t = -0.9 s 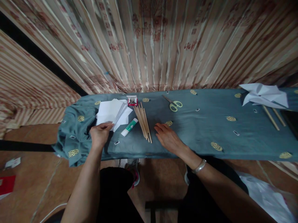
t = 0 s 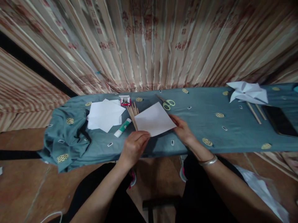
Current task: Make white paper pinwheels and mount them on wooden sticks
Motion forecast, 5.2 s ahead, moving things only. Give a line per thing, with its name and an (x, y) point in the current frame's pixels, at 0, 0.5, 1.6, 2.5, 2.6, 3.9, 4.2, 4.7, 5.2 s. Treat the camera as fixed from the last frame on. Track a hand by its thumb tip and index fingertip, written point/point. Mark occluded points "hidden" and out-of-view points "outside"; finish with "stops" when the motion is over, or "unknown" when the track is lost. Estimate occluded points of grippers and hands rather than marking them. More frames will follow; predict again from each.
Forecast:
white square paper sheet: (155, 120) (170, 133) (168, 129) (167, 129) (167, 129) (169, 131) stops
left hand: (149, 138)/(151, 137) (175, 149)/(176, 148) (169, 142)/(175, 133) (174, 151)/(174, 136) (174, 151)/(174, 136) (171, 154)/(173, 138) (171, 154)/(175, 139) stops
right hand: (166, 123)/(165, 115) (181, 129)/(178, 122) (177, 136)/(173, 128) (176, 135)/(173, 127) (176, 134)/(172, 127) (183, 138)/(182, 126) (192, 139)/(188, 127) (188, 138)/(185, 131) (186, 135)/(185, 134)

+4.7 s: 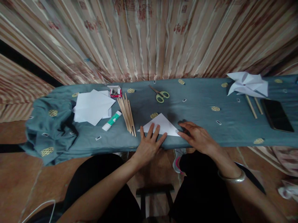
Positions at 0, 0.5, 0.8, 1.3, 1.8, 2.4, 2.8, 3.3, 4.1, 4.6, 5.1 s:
white square paper sheet: (161, 126) (161, 127) (161, 127) (159, 126) (157, 125) (153, 126) (148, 130) (146, 129) (150, 131) (148, 131) (148, 131)
left hand: (161, 147)/(166, 134) (161, 147)/(166, 134) (160, 147)/(166, 134) (161, 148)/(167, 134) (160, 147)/(165, 134) (156, 149)/(159, 136) (149, 151)/(153, 141) (148, 151)/(153, 142) (157, 152)/(163, 144) (158, 156)/(163, 149) (158, 156)/(160, 151)
right hand: (179, 132)/(177, 125) (177, 129)/(177, 128) (175, 129)/(181, 137) (169, 132)/(166, 130) (163, 127)/(161, 129) (154, 126)/(151, 129) (144, 129)/(144, 133) (143, 127)/(139, 126) (146, 126)/(144, 125) (143, 129)/(140, 128) (142, 129)/(140, 128)

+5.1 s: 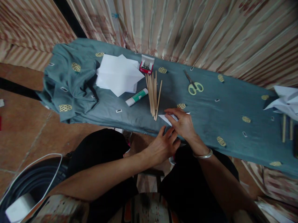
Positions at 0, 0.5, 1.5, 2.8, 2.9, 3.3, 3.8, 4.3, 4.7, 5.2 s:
left hand: (176, 146)/(178, 142) (174, 146)/(174, 143) (162, 126)/(162, 123) stops
right hand: (167, 115)/(163, 113) (166, 115)/(163, 112) (179, 117)/(174, 110) (175, 136)/(175, 123) (177, 133)/(178, 120) (183, 127)/(184, 115) (182, 122)/(184, 116) (180, 125)/(183, 116) (183, 122)/(184, 116) (191, 113)/(189, 113)

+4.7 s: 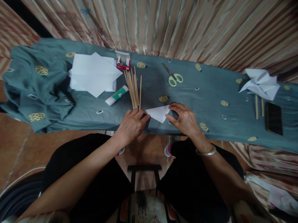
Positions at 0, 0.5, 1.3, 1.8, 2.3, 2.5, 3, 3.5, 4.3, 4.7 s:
white square paper sheet: (160, 113) (160, 113) (160, 113) (160, 112) (159, 112) (159, 112) (161, 112) (165, 109) (193, 108) (193, 108)
left hand: (146, 121)/(148, 117) (146, 121)/(148, 118) (145, 121)/(149, 117) (145, 121)/(148, 118) (145, 120)/(150, 115) (148, 119)/(153, 113) (150, 116)/(154, 107) (161, 109)/(163, 96) (175, 105)/(173, 102) (174, 106)/(173, 101)
right hand: (166, 114)/(167, 109) (173, 105)/(171, 105) (168, 108)/(171, 105) (173, 103)/(172, 104) (163, 122)/(159, 112) (160, 125)/(156, 113) (168, 116)/(171, 101) (163, 115)/(165, 105) (196, 102)/(186, 107) (196, 101)/(185, 106)

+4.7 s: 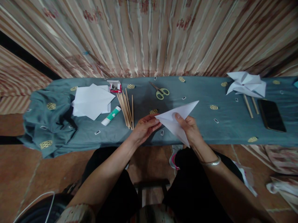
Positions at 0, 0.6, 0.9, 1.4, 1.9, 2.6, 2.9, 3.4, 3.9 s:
white square paper sheet: (176, 120) (176, 119) (171, 126) (155, 119) (155, 114) (155, 119) (155, 117) (140, 108) (126, 100)
green-handled scissors: (160, 91) (160, 91) (160, 91) (160, 91) (160, 91) (160, 91) (160, 91) (158, 92) (167, 106)
left hand: (160, 120)/(159, 116) (159, 121)/(158, 116) (159, 121)/(157, 119) (149, 113)/(148, 112) (139, 106)/(136, 106) (139, 111)/(135, 111) (148, 119)/(146, 118) (133, 111)/(132, 115) (118, 104)/(118, 104)
right hand: (175, 115)/(171, 118) (174, 112)/(168, 114) (172, 111)/(168, 113) (163, 115)/(164, 115) (168, 111)/(167, 114) (171, 115)/(171, 120) (169, 112)/(169, 118) (161, 94)/(160, 89) (167, 112)/(167, 108)

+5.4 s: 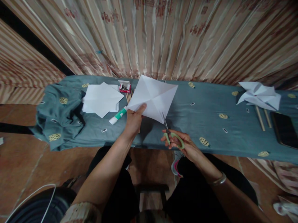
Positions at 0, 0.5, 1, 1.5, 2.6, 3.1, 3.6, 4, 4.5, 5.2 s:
white square paper sheet: (153, 99) (153, 100) (153, 99) (152, 99) (153, 98) (153, 99) (155, 101) (155, 100) (157, 102) (159, 104)
left hand: (148, 103)/(143, 97) (148, 103)/(143, 97) (151, 106)/(145, 97) (150, 107)/(145, 97) (150, 107)/(144, 96) (150, 107)/(144, 97) (152, 109)/(147, 101) (152, 109)/(147, 101) (153, 112)/(148, 102) (155, 113)/(149, 102)

